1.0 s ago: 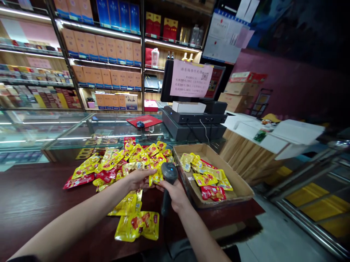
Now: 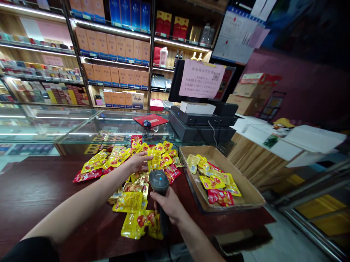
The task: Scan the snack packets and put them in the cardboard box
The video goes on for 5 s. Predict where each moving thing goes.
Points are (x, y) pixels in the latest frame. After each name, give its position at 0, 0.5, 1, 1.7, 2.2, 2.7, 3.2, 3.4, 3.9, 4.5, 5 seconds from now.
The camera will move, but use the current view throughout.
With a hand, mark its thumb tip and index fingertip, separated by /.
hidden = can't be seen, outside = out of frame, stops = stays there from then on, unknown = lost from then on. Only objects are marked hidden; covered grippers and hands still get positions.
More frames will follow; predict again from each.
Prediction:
black handheld barcode scanner: (161, 196) (177, 188) (230, 178) (185, 185) (181, 187) (180, 186) (173, 193) (171, 194) (174, 193) (237, 159) (202, 172)
small yellow snack packet: (154, 159) (159, 166) (205, 164) (202, 174) (202, 174) (202, 174) (202, 174) (202, 174) (202, 174) hidden hidden
small red snack packet: (174, 178) (174, 178) (174, 178) (174, 178) (168, 177) (159, 169) (158, 158) (158, 158) (157, 159) (204, 145) (212, 164)
left hand: (155, 157)/(149, 155) (160, 161)/(154, 160) (207, 147)/(205, 150) (170, 162)/(169, 162) (169, 174)/(167, 171) (161, 166)/(159, 165) (160, 156)/(157, 155) (159, 156)/(157, 156) (161, 157)/(157, 156) (206, 129)/(212, 137) (170, 141)/(175, 147)
right hand: (149, 192)/(154, 196) (166, 183)/(169, 178) (223, 168)/(222, 165) (178, 181)/(179, 177) (175, 181)/(174, 177) (170, 182)/(169, 178) (163, 190)/(168, 196) (161, 191)/(166, 197) (165, 188)/(168, 187) (231, 151)/(228, 150) (196, 165)/(193, 161)

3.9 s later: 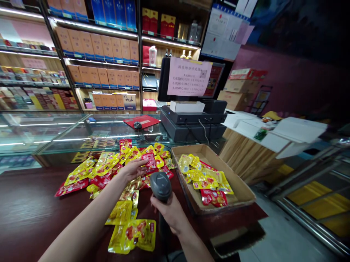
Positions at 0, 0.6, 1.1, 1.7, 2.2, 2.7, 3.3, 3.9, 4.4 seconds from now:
black handheld barcode scanner: (162, 200) (224, 159) (190, 175) (162, 175) (163, 179) (155, 200) (156, 200) (203, 191) (250, 208)
small red snack packet: (149, 162) (195, 144) (205, 163) stops
small yellow snack packet: hidden hidden hidden (151, 164) (146, 168) (147, 165) (146, 165) (181, 174) (215, 182)
left hand: (150, 162)/(146, 161) (194, 129)/(200, 136) (157, 144)/(164, 150) (152, 162)/(153, 156) (147, 169)/(147, 166) (146, 167)/(143, 164) (146, 166)/(143, 164) (174, 158)/(182, 167) (200, 154)/(205, 165)
right hand: (151, 197)/(155, 194) (218, 151)/(216, 149) (183, 169)/(181, 164) (155, 170)/(157, 168) (155, 177)/(155, 172) (144, 201)/(148, 200) (144, 199)/(148, 196) (193, 184)/(191, 175) (239, 195)/(236, 187)

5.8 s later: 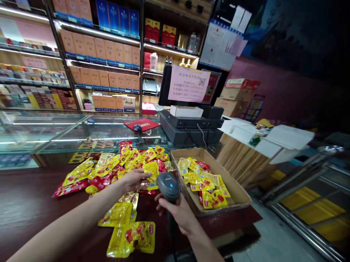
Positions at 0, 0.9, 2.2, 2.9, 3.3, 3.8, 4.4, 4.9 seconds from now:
black handheld barcode scanner: (170, 200) (159, 208) (204, 178) (163, 195) (163, 192) (164, 194) (162, 197) (162, 197)
small red snack packet: hidden hidden (161, 182) (151, 185) (151, 185) (146, 167) (150, 164) (149, 163)
left hand: (153, 175)/(148, 175) (152, 169)/(146, 169) (178, 148)/(178, 150) (145, 187)/(146, 179) (149, 188)/(152, 182) (147, 165)/(146, 166) (151, 162)/(149, 163) (151, 161)/(149, 163)
right hand: (158, 200)/(158, 198) (149, 206)/(152, 208) (197, 171)/(195, 167) (157, 189)/(157, 186) (157, 189)/(156, 185) (154, 192)/(155, 194) (152, 195)/(155, 198) (151, 195)/(154, 197)

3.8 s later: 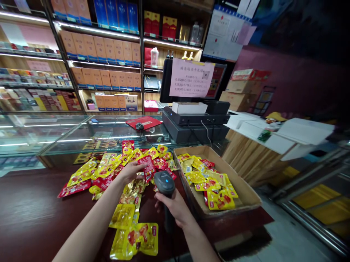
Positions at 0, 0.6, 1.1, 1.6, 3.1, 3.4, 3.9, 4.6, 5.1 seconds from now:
black handheld barcode scanner: (166, 196) (164, 198) (164, 198) (181, 190) (175, 193) (171, 192) (174, 192) (162, 192) (170, 190)
small red snack packet: (147, 167) (151, 164) (151, 163) (163, 169) (212, 205) stops
gold foil snack packet: hidden hidden hidden (164, 185) (163, 180) (159, 181) (158, 171) (149, 171) (155, 167)
left hand: (148, 164)/(148, 165) (152, 161)/(151, 163) (153, 161)/(151, 162) (164, 162)/(163, 165) (161, 177)/(162, 174) (164, 183)/(163, 183) (160, 174)/(159, 170) (156, 170)/(155, 165) (157, 172)/(157, 169)
right hand: (155, 193)/(156, 195) (153, 197)/(157, 200) (153, 196)/(156, 198) (171, 186)/(172, 179) (168, 186)/(169, 182) (163, 189)/(163, 184) (163, 188)/(161, 184) (152, 189)/(155, 193) (160, 187)/(161, 178)

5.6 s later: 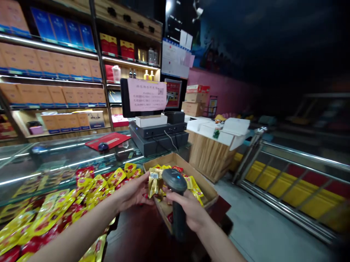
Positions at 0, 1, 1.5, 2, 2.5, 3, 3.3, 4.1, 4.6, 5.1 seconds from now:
black handheld barcode scanner: (177, 196) (137, 236) (133, 255) (140, 219) (128, 228) (129, 227) (129, 227) (166, 193) (187, 177) (131, 230)
yellow snack packet with red picture: outside outside outside (117, 212) (115, 205) (115, 206) (114, 205) (149, 187) (171, 174) hidden
left hand: (150, 173)/(161, 179) (84, 238)/(97, 228) outside (113, 208)/(118, 211) (117, 207)/(119, 205) (116, 209)/(118, 206) (116, 209)/(118, 206) (141, 168)/(151, 183) (152, 152)/(162, 163) (90, 210)/(104, 215)
right hand: (166, 194)/(165, 188) (127, 248)/(128, 230) outside/(122, 255) (127, 221)/(128, 212) (112, 233)/(120, 231) (112, 230)/(120, 234) (112, 230)/(121, 232) (156, 188)/(157, 184) (178, 172)/(178, 167) (118, 235)/(119, 224)

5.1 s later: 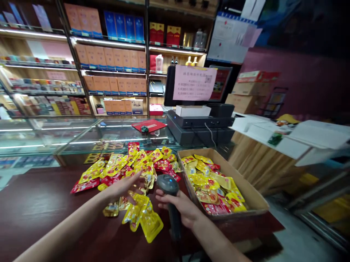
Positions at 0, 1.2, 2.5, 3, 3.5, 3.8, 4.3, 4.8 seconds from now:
black handheld barcode scanner: (171, 199) (166, 197) (167, 193) (188, 181) (245, 171) (232, 177) (174, 199) (167, 213)
yellow snack packet with clear window: (136, 212) (155, 161) (159, 160) (170, 167) (213, 164) hidden hidden hidden
left hand: (141, 172)/(147, 180) (157, 162)/(154, 162) (160, 161)/(156, 160) (170, 166)/(167, 165) (208, 148)/(209, 151) (192, 155)/(192, 158) (146, 189)/(148, 191) (143, 210)/(144, 210)
right hand: (161, 197)/(160, 191) (154, 194)/(158, 196) (155, 189)/(160, 189) (179, 177)/(181, 171) (235, 164)/(234, 162) (222, 170)/(220, 166) (165, 199)/(164, 192) (157, 213)/(156, 208)

